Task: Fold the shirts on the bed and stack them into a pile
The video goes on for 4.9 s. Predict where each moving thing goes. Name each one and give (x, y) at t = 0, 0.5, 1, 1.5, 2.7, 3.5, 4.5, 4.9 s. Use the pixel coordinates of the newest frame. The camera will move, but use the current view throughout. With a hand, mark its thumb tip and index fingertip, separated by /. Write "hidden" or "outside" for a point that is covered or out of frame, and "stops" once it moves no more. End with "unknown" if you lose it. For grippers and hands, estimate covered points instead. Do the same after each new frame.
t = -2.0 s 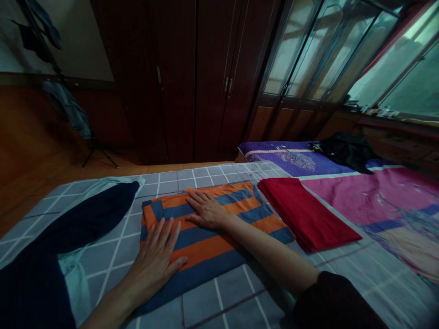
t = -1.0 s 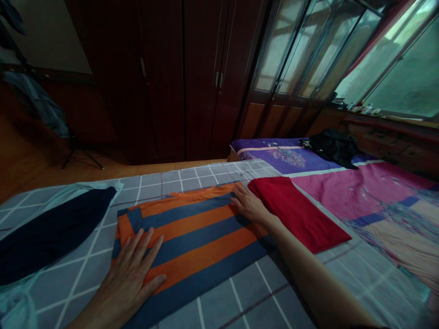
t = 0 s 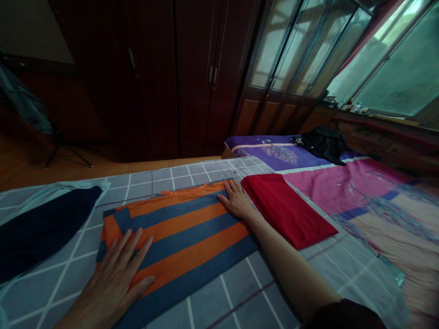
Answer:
orange and blue striped shirt: (182, 242) (182, 242) (183, 241) (172, 246) (142, 253) (130, 263) (147, 251) (147, 251)
left hand: (150, 275)/(151, 240) (148, 273)/(150, 238) (138, 264)/(136, 234) (93, 234)/(100, 224) (104, 250)/(107, 217) (114, 255)/(126, 218) (152, 325)/(153, 243) (153, 324)/(152, 244)
right hand: (218, 195)/(224, 182) (229, 196)/(232, 188) (249, 219)/(258, 223) (247, 219)/(244, 218) outside/(73, 322) outside (169, 238)/(169, 210) (154, 225)/(155, 202)

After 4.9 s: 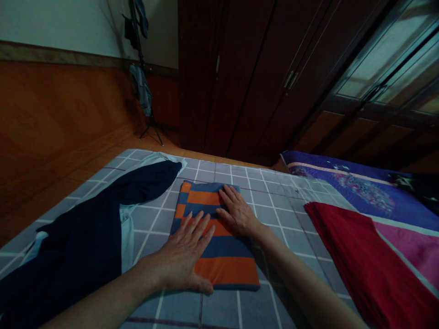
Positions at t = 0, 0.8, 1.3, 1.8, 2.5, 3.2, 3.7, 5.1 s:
left hand: (212, 296)/(215, 227) (240, 186)/(239, 183) (244, 190)/(242, 191) (248, 192)/(245, 190) (250, 195)/(249, 183) (256, 204)/(255, 188) (226, 193)/(223, 179) (196, 251)/(193, 221)
right hand: (217, 212)/(219, 193) (198, 273)/(197, 228) (201, 261)/(200, 218) (200, 260)/(199, 219) (201, 260)/(198, 219) (197, 265)/(194, 225) (198, 265)/(196, 224) (211, 232)/(208, 209)

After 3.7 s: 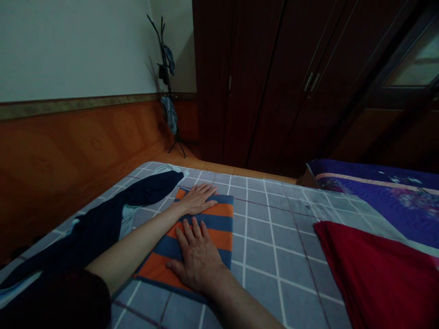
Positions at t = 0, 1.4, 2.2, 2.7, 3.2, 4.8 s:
orange and blue striped shirt: (195, 236) (195, 236) (195, 236) (195, 236) (196, 235) (206, 305)
left hand: (215, 202)/(217, 188) (173, 252)/(177, 224) (168, 261)/(170, 229) (191, 274)/(200, 242) (156, 245)/(158, 227) outside/(185, 304)
right hand: (164, 263)/(176, 227) (186, 236)/(191, 214) (208, 258)/(219, 228) (211, 215)/(219, 200) (226, 256)/(232, 268) outside

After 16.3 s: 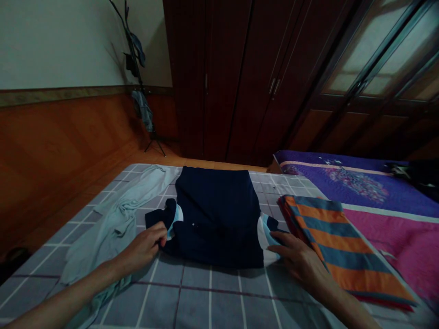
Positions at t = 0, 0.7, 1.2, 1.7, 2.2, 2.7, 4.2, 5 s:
navy T-shirt: (216, 219) (210, 251) (211, 234) (210, 227) (213, 222) (212, 219) (216, 222) (215, 223)
right hand: (289, 255)/(268, 247) (296, 297)/(280, 300) (258, 197)/(255, 194) (247, 180)/(249, 182) (249, 174)/(250, 177) (247, 175)/(250, 179) (250, 175)/(253, 176) (232, 182)/(235, 173)

